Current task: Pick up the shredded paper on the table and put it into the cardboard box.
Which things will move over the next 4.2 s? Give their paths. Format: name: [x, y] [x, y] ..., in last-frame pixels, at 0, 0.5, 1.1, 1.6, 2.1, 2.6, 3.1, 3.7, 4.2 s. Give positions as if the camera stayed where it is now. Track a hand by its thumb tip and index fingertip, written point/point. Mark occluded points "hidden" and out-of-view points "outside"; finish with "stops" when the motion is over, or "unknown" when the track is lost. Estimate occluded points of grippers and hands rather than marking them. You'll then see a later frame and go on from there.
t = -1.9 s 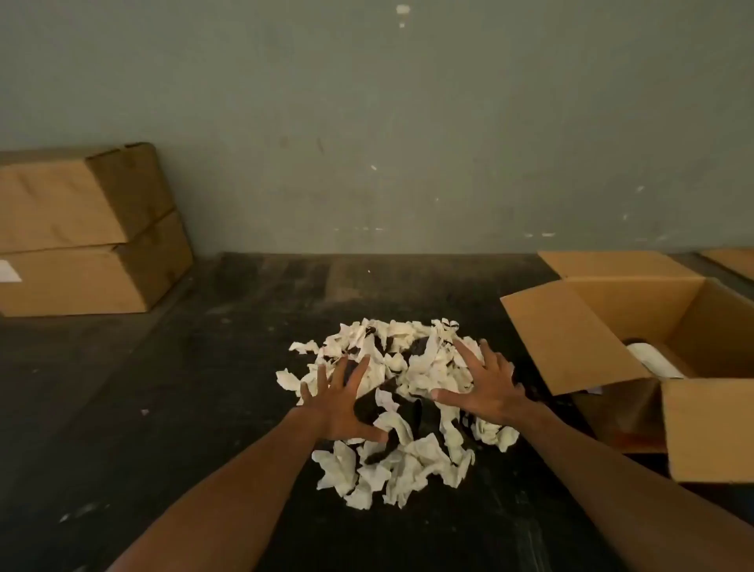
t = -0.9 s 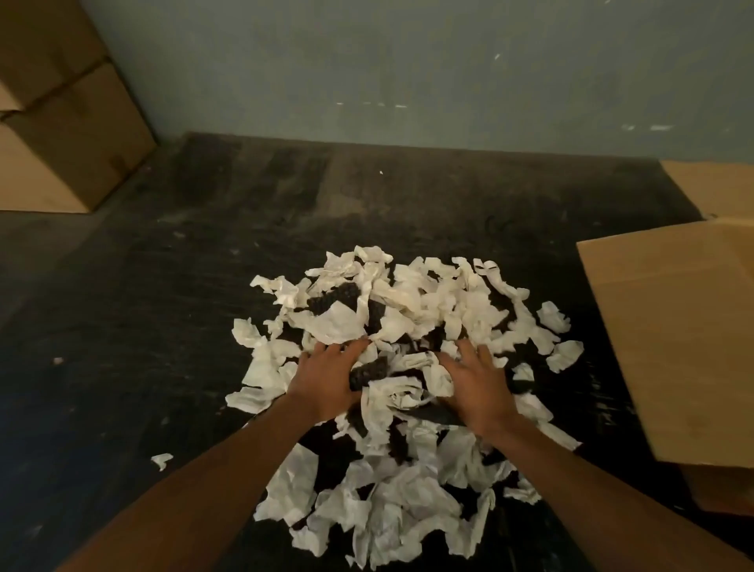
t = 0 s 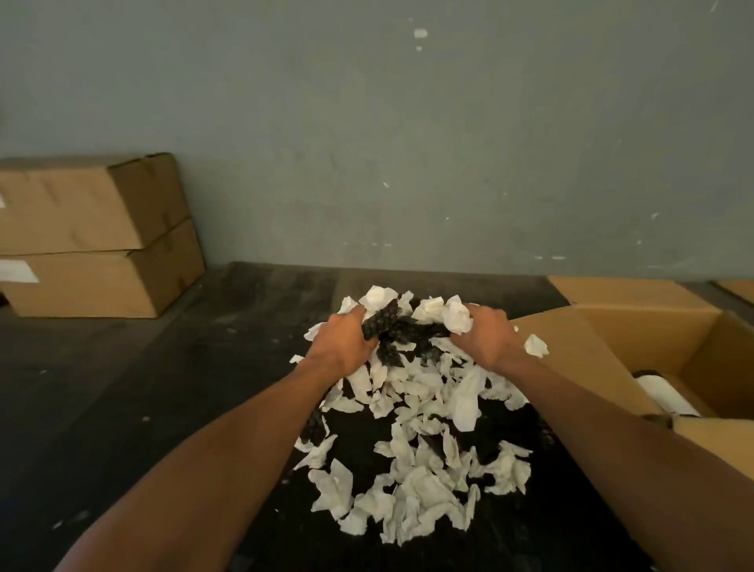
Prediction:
bunch of white and black shredded paper: [410, 330] [460, 306] [617, 297] [657, 350] [676, 376] [671, 394] [671, 394] [646, 409] [649, 406]
left hand: [380, 333]/[370, 325] [422, 312]/[409, 304] [611, 292]/[588, 288] [671, 346]/[646, 340] [683, 373]/[633, 372] [653, 387]/[633, 371] [655, 376]/[639, 364] [644, 354]/[618, 368] [661, 435]/[634, 409]
right hand: [453, 333]/[453, 324] [524, 312]/[521, 299] [686, 298]/[683, 292] [695, 350]/[691, 347] [717, 327]/[688, 341] [705, 378]/[699, 373] [704, 371]/[693, 356] [667, 371]/[654, 357] [730, 445]/[684, 409]

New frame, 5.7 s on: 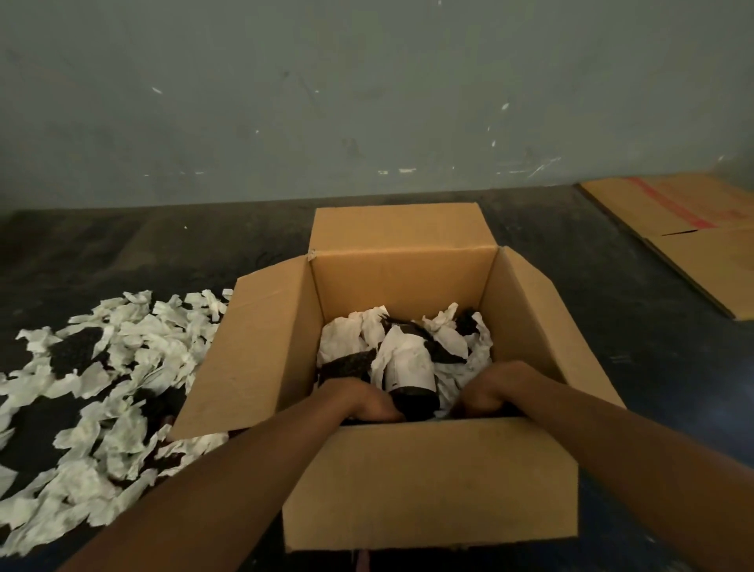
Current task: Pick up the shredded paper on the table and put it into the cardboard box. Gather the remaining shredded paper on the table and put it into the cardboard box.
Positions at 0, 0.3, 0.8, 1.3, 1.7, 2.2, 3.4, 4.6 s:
bunch of white and black shredded paper: [124, 360] [124, 360] [124, 360] [124, 360] [124, 360] [117, 378] [165, 378] [100, 406]
left hand: [408, 417]/[390, 416] [388, 356]/[369, 368] [191, 362]/[188, 315] outside outside [34, 506]/[17, 450] [34, 340]/[12, 327] outside
right hand: [459, 423]/[462, 418] [448, 340]/[449, 339] [264, 353]/[285, 291] [7, 564]/[54, 472] [67, 554]/[148, 455] [45, 458]/[71, 407] [190, 309]/[233, 297] [36, 409]/[89, 340]

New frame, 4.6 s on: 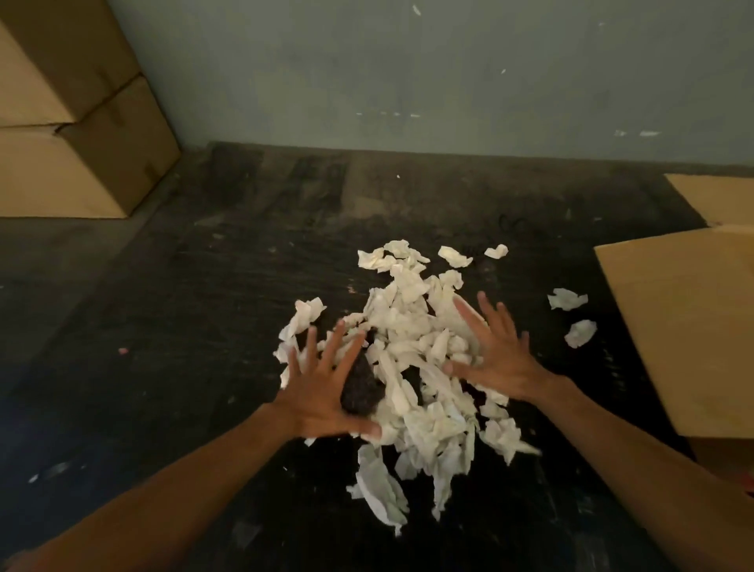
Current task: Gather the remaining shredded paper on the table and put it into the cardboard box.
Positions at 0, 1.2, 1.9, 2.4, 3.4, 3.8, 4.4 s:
bunch of white and black shredded paper: [406, 366] [409, 319] [647, 262] outside outside outside outside
left hand: [383, 432]/[362, 331] [369, 343]/[358, 330] [417, 299]/[389, 286] [689, 309]/[622, 288] outside outside outside
right hand: [438, 371]/[453, 299] [443, 323]/[441, 292] [635, 253]/[638, 215] outside outside outside outside

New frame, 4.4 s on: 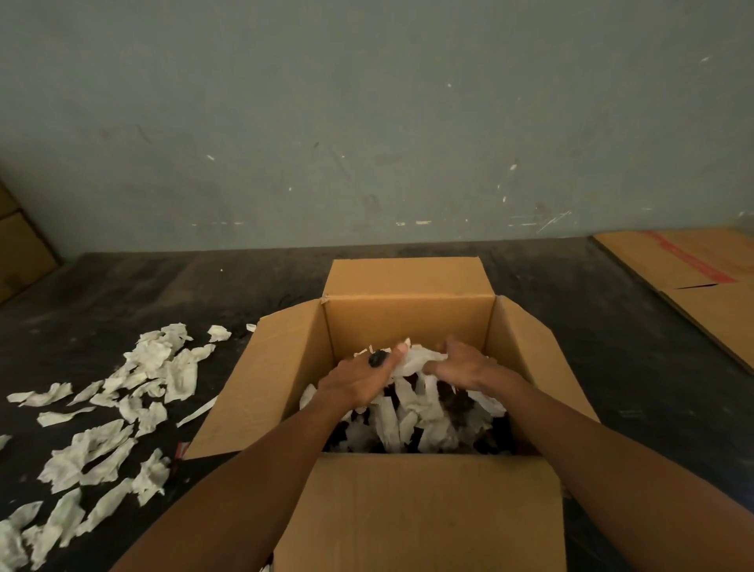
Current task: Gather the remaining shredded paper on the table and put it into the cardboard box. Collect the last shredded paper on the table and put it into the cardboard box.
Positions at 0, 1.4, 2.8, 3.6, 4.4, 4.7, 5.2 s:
bunch of white and black shredded paper: [410, 383] [411, 414] [409, 394] [452, 369] [452, 369] [452, 369] hidden
left hand: [405, 343]/[380, 360] [398, 401]/[401, 361] [378, 462]/[389, 452] [216, 418]/[214, 371] outside [63, 531]/[51, 485] [8, 483]/[10, 449]
right hand: [421, 359]/[435, 349] [425, 378]/[418, 350] [442, 452]/[440, 456] [256, 424]/[281, 367] outside/[205, 522] [105, 511]/[150, 459] [82, 449]/[108, 421]

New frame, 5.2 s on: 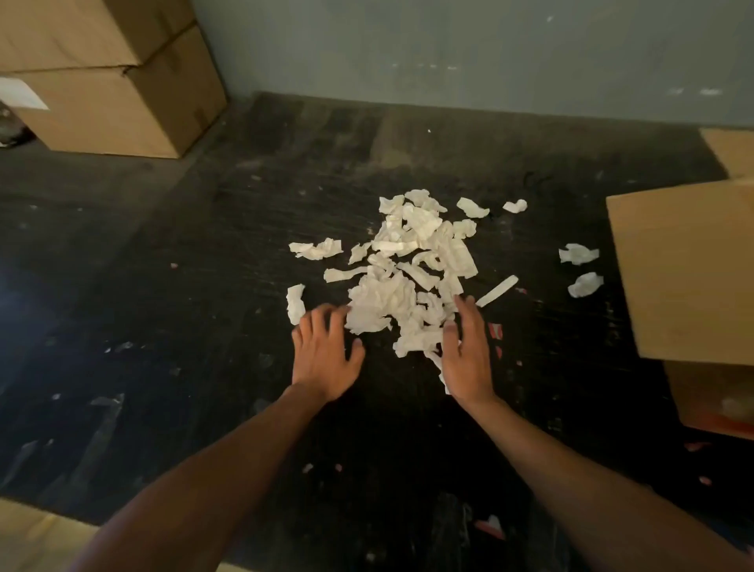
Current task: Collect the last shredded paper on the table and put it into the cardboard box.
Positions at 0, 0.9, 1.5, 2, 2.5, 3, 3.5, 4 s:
bunch of white shredded paper: [406, 277] [410, 292] [416, 297] [410, 302] [408, 302] [403, 326] [393, 332] [396, 332]
left hand: [362, 337]/[347, 304] [359, 237]/[328, 216] [408, 249]/[393, 230] [404, 223]/[397, 203] [435, 232]/[430, 191] [405, 252]/[403, 246] [354, 346]/[377, 276] [378, 372]/[394, 293]
right hand: [447, 319]/[456, 293] [519, 248]/[547, 235] [479, 250]/[497, 250] [466, 203]/[465, 222] [460, 202]/[474, 195] [436, 249]/[428, 252] [436, 257]/[445, 250] [398, 365]/[400, 300]

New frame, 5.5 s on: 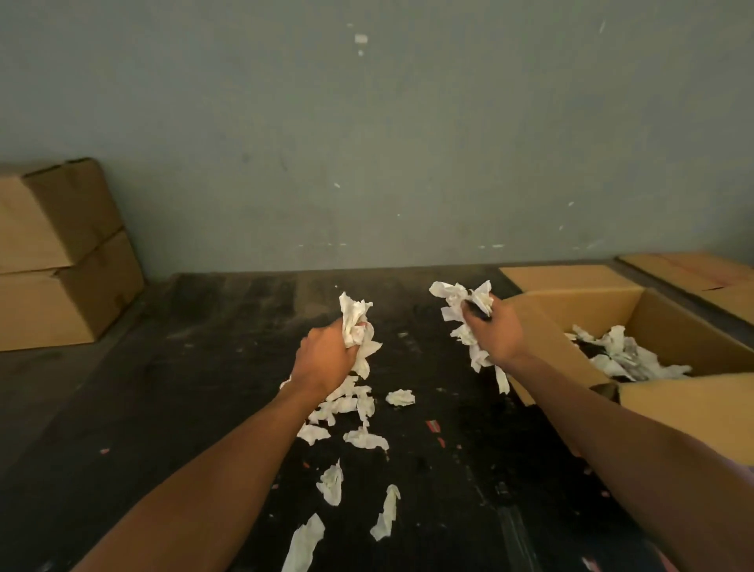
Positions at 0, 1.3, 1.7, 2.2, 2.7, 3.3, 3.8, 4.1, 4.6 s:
bunch of white shredded paper: [469, 318] [571, 326] [569, 343] [585, 350] [584, 360] [586, 366] [574, 371] stops
left hand: [366, 329]/[354, 330] [614, 298]/[585, 330] [597, 301]/[572, 326] [630, 290]/[599, 333] [601, 314]/[596, 321] [605, 321]/[603, 327] [603, 332]/[598, 325] [607, 324]/[595, 314] [586, 310]/[564, 286]
right hand: [463, 302]/[463, 309] [637, 290]/[625, 313] [632, 310]/[628, 308] [635, 300]/[631, 307] [646, 291]/[628, 302] [660, 283]/[638, 323] [644, 320]/[626, 312] [650, 316]/[627, 305] [603, 302]/[596, 281]

